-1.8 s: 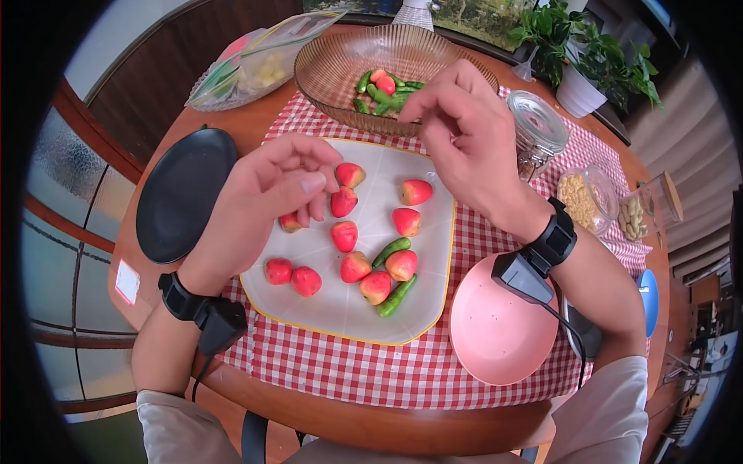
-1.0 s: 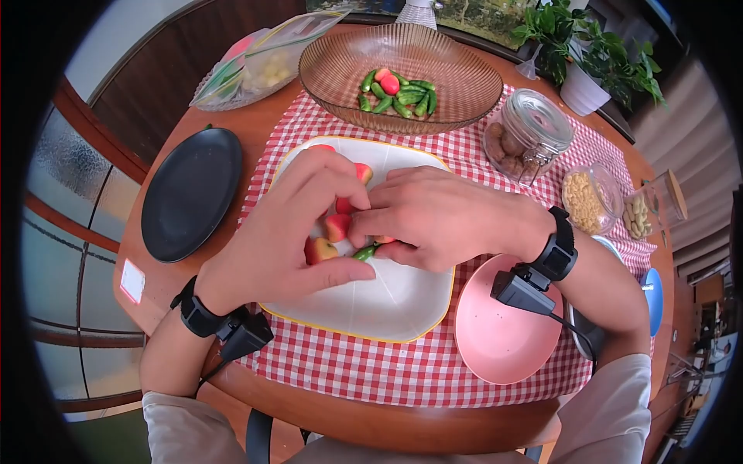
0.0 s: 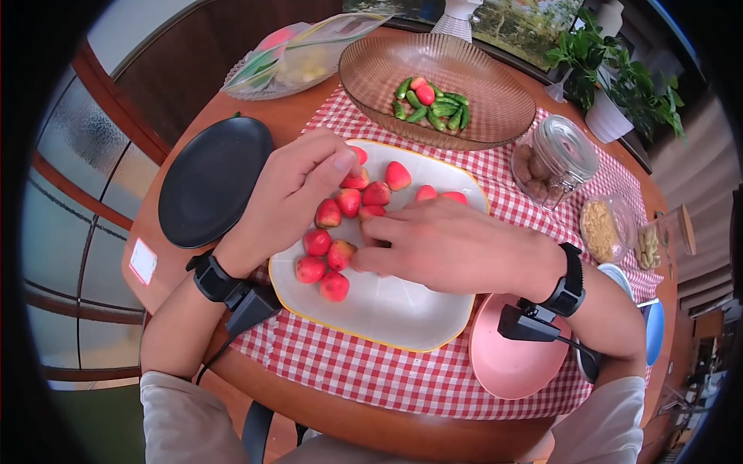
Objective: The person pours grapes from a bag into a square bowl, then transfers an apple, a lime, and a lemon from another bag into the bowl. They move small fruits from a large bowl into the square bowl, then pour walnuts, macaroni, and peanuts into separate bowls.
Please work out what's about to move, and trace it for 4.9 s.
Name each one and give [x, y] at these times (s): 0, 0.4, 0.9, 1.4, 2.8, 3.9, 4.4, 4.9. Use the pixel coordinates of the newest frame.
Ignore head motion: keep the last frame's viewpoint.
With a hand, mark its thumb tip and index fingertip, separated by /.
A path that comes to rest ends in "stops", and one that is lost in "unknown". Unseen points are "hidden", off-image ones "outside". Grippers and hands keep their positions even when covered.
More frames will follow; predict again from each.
small red-yellow fruit: hidden [439, 243] [439, 243] [439, 243] [416, 217] [518, 96] [447, 113] hidden
left hand: [344, 160]/[346, 170] [360, 174]/[358, 174] [365, 179]/[358, 178] [366, 258]/[393, 161] [367, 248]/[382, 200] [359, 252]/[390, 207] unknown
right hand: [392, 274]/[371, 265] [419, 176]/[381, 156] [492, 68]/[472, 48] [426, 210]/[413, 134] [402, 230]/[390, 202] [500, 95]/[500, 73] [470, 91]/[469, 76] [474, 133]/[453, 117]

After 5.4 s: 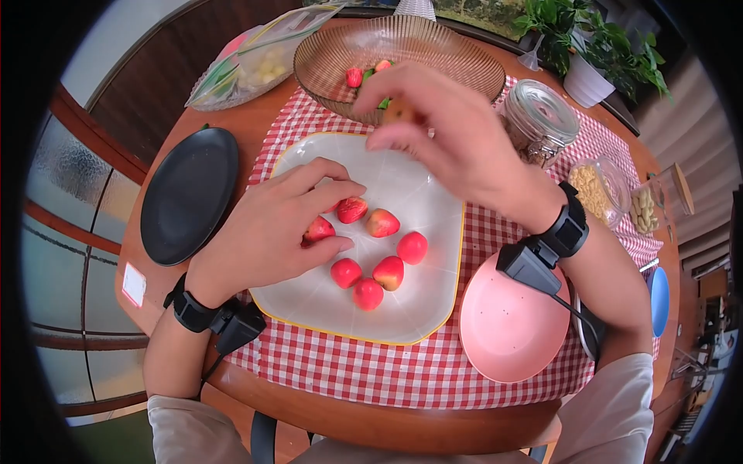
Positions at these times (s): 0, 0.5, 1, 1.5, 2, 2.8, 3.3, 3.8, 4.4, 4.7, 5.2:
small red-yellow fruit: [345, 273] [345, 273] [345, 273] [319, 247] [312, 238] [312, 236] [313, 236] [313, 236] hidden hidden hidden
small red-yellow fruit: [368, 295] [368, 295] [368, 295] [342, 261] [336, 233] [336, 231] [335, 231] [336, 231] [324, 225] hidden hidden
small red-yellow fruit: [389, 273] [389, 273] [389, 273] [358, 237] hidden hidden hidden hidden hidden hidden hidden
right hand: [373, 144]/[366, 105] [424, 71]/[392, 50] [385, 280]/[343, 220] [371, 255]/[346, 231] [373, 224]/[358, 215] [406, 82]/[411, 72] [428, 55]/[420, 43] [445, 60]/[413, 38] [388, 282]/[332, 218] [389, 273]/[350, 232] [373, 241]/[366, 223]

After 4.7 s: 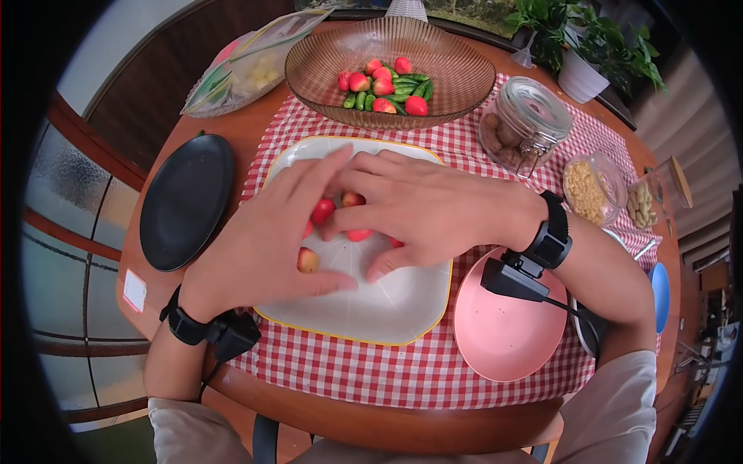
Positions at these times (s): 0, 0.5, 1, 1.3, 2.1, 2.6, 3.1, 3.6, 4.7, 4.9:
small red-yellow fruit: [402, 239] [402, 239] [402, 239] [379, 249] [385, 292] [385, 292] [385, 292] [385, 292] [374, 261] [371, 229]
small red-yellow fruit: hidden hidden hidden hidden hidden hidden hidden hidden [240, 193] [247, 212]
small red-yellow fruit: hidden hidden hidden hidden hidden hidden hidden hidden [219, 220] [223, 237]
left hand: [342, 270]/[340, 145] [343, 255]/[352, 177] [324, 243]/[325, 227] [333, 239]/[334, 223] [324, 245]/[325, 237] [325, 247]/[325, 237] [323, 248]/[323, 239] [327, 247]/[330, 233] [221, 129]/[251, 136] [235, 133]/[262, 152]
right hand: [382, 275]/[342, 234] [365, 243]/[358, 226] [371, 246]/[375, 211] [383, 277]/[384, 241] [405, 82]/[396, 62] [374, 150]/[345, 116] [401, 84]/[386, 64] [341, 240]/[335, 206] [347, 276]/[323, 221] [351, 262]/[345, 232]

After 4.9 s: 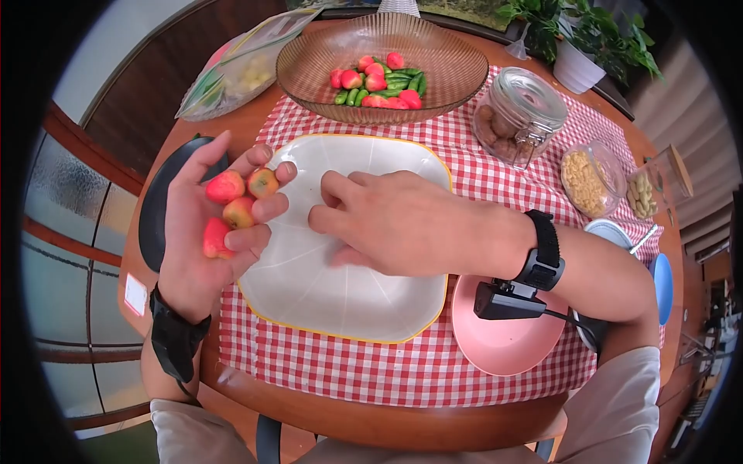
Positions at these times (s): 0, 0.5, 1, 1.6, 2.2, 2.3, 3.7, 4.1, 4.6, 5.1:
small red-yellow fruit: [365, 225] [355, 134] [423, 39] [329, 87] stops
small red-yellow fruit: [240, 212] [244, 189] [288, 216] [286, 212] [287, 230] [286, 230] [320, 189] [338, 197] [384, 141] [428, 92]
small red-yellow fruit: [217, 238] [257, 248] hidden hidden hidden hidden [277, 265] stops
left hand: [226, 134]/[253, 152] [288, 179]/[298, 182] [343, 235]/[336, 220] [320, 219]/[340, 211] [299, 242]/[324, 244] [299, 243]/[322, 247] [321, 211]/[338, 171] [325, 205]/[337, 221] [294, 243]/[342, 212] [331, 230]/[336, 137]
right hand: [346, 259]/[339, 229] [330, 157]/[328, 120] [398, 57]/[374, 30] [408, 55]/[396, 35] [415, 51]/[384, 32] [406, 40]/[388, 17] [354, 139]/[338, 112] [336, 235]/[309, 189] [390, 82]/[373, 66] [336, 262]/[316, 231]

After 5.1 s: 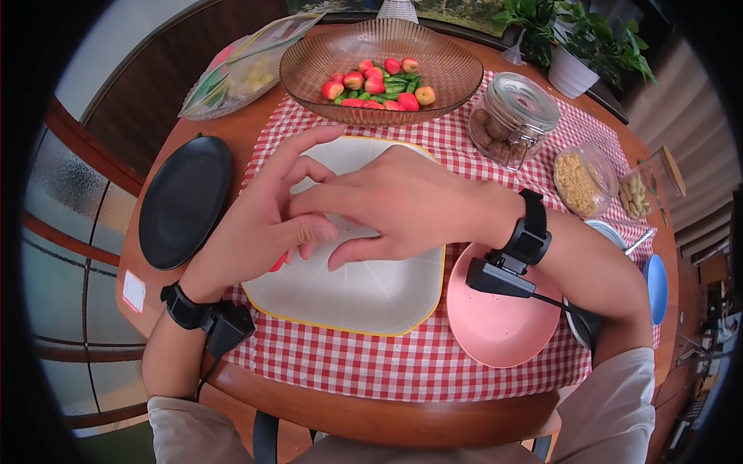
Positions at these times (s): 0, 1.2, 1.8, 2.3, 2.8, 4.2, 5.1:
small red-yellow fruit: [279, 262] [271, 240] [346, 151] hidden hidden hidden hidden
left hand: [332, 225]/[338, 137] [241, 134]/[315, 126] [267, 147]/[328, 146] [364, 209]/[368, 202] [536, 137]/[515, 162] [511, 139]/[506, 149] [512, 126]/[514, 127]
right hand: [336, 256]/[318, 227] [324, 274]/[278, 273] [336, 177]/[316, 160] [368, 93]/[371, 88] [465, 68]/[472, 72] [460, 62]/[473, 70] [541, 33]/[525, 55]

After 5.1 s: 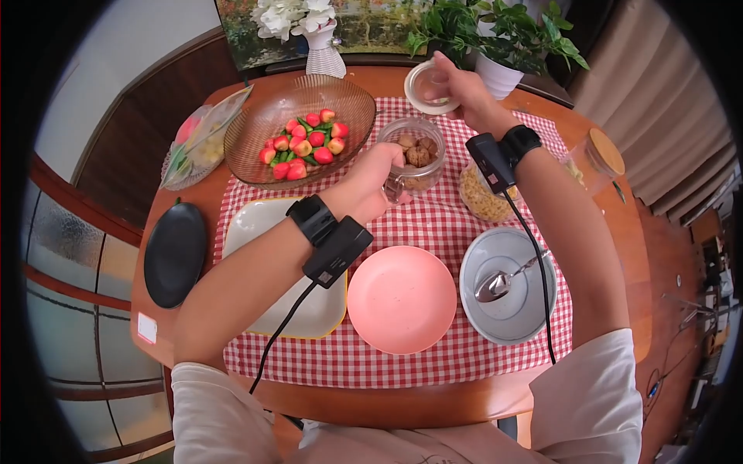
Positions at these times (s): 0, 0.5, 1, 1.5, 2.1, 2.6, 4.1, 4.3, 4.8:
glass clip-top jar: [411, 157] [410, 174] [397, 213] [399, 228] [399, 230] [399, 230] [416, 171] [414, 173] [414, 163]
bunch of walnuts: [414, 152] [408, 176] [395, 218] [391, 220] [391, 225] [392, 229] [401, 300] stops
left hand: [403, 160]/[415, 155] [389, 186]/[392, 155] [373, 220]/[383, 155] [379, 265]/[400, 187] [383, 277]/[395, 193] [391, 287]/[399, 197] [400, 176]/[404, 152] [402, 175]/[406, 156] [412, 159]/[399, 157]
right hand: [433, 57]/[427, 80] [437, 108]/[440, 118] [437, 208]/[434, 168] [445, 182]/[453, 178] [449, 188]/[461, 182] [451, 192]/[469, 185] [470, 78]/[475, 77] [496, 128]/[504, 116] [508, 172]/[494, 158]

